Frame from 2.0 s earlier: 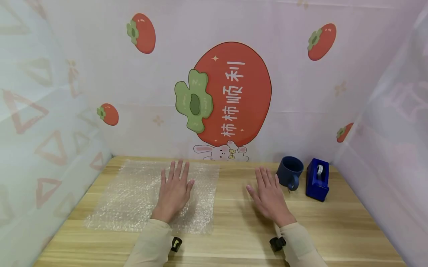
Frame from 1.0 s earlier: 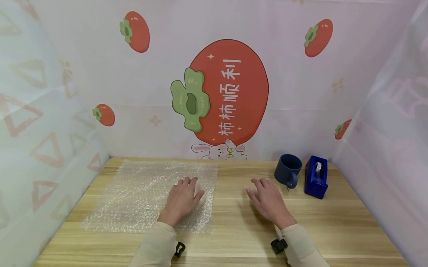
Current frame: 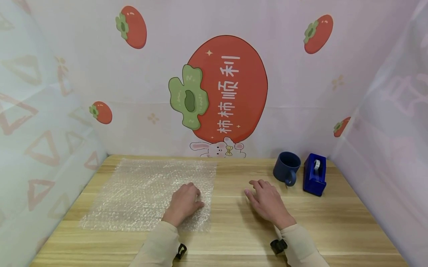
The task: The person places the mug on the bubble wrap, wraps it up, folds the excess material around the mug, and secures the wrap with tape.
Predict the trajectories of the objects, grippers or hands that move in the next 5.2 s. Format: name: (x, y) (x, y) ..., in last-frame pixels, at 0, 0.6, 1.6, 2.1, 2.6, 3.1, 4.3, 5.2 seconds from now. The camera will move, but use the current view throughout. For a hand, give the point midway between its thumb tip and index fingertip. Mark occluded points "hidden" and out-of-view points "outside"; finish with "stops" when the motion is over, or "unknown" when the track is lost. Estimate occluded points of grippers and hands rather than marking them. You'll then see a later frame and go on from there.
clear bubble wrap sheet: (152, 194) (152, 194) (153, 193) (167, 196) (183, 197) (194, 197) (201, 199) (204, 200)
left hand: (198, 202) (205, 208) (205, 206) (221, 206) (237, 209) (249, 210) (239, 208) (206, 202)
right hand: (245, 188) (245, 189) (244, 190) (247, 190) (254, 193) (265, 200) (261, 206) (253, 202)

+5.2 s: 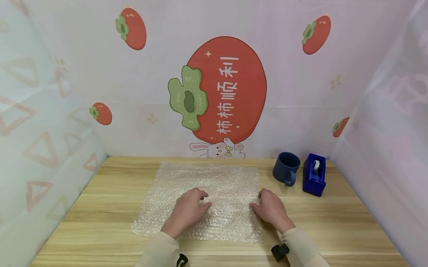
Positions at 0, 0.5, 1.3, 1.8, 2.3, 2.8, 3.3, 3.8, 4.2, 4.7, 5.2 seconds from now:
clear bubble wrap sheet: (204, 200) (205, 200) (226, 198) (230, 197) stops
left hand: (206, 202) (195, 201) (190, 202) (191, 210) stops
right hand: (252, 203) (254, 199) (272, 194) (277, 195) (278, 193) (284, 188) (291, 176) (289, 175) stops

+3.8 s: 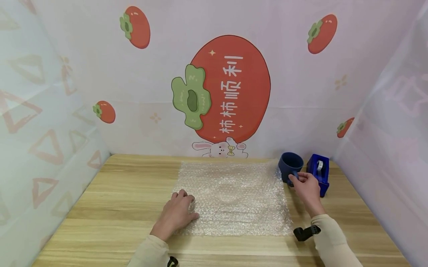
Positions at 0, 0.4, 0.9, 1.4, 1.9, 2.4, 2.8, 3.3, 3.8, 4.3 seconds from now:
dark blue mug: (290, 167) (291, 166) (290, 166) (290, 167) (290, 167) (290, 166) (291, 166) (291, 159) (283, 156) (286, 154)
right hand: (292, 175) (289, 176) (290, 175) (291, 175) (291, 174) (291, 175) (293, 174) (295, 170) (288, 169) (290, 166)

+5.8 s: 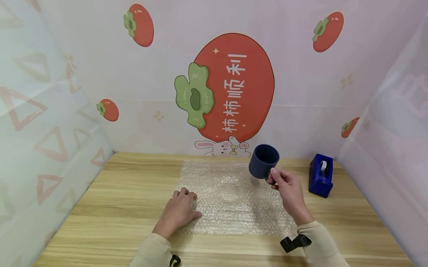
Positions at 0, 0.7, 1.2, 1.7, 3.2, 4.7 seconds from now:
dark blue mug: (263, 162) (244, 168) (237, 175) (235, 177) (232, 181) (232, 182)
right hand: (268, 173) (249, 180) (241, 185) (238, 188) (231, 194) (228, 196)

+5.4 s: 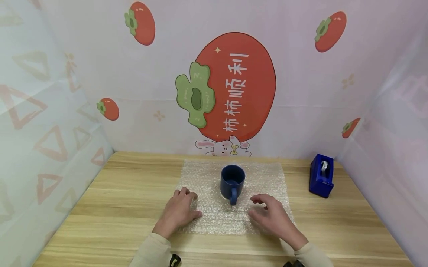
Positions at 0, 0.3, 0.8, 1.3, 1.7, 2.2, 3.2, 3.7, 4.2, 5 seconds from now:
right hand: (247, 207) (255, 214) (265, 222) (268, 226) (270, 220) (281, 213) (278, 203) (269, 192) (257, 181) (243, 172)

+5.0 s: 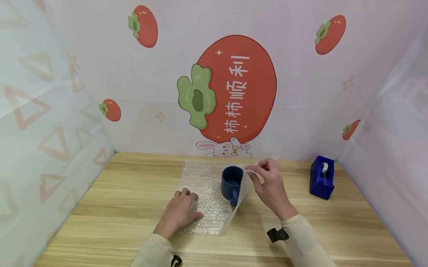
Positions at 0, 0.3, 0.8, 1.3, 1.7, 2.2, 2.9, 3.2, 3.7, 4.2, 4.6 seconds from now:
right hand: (244, 173) (237, 171) (228, 169) (223, 169) (222, 169) (221, 170) (222, 167) (220, 170) (220, 173) stops

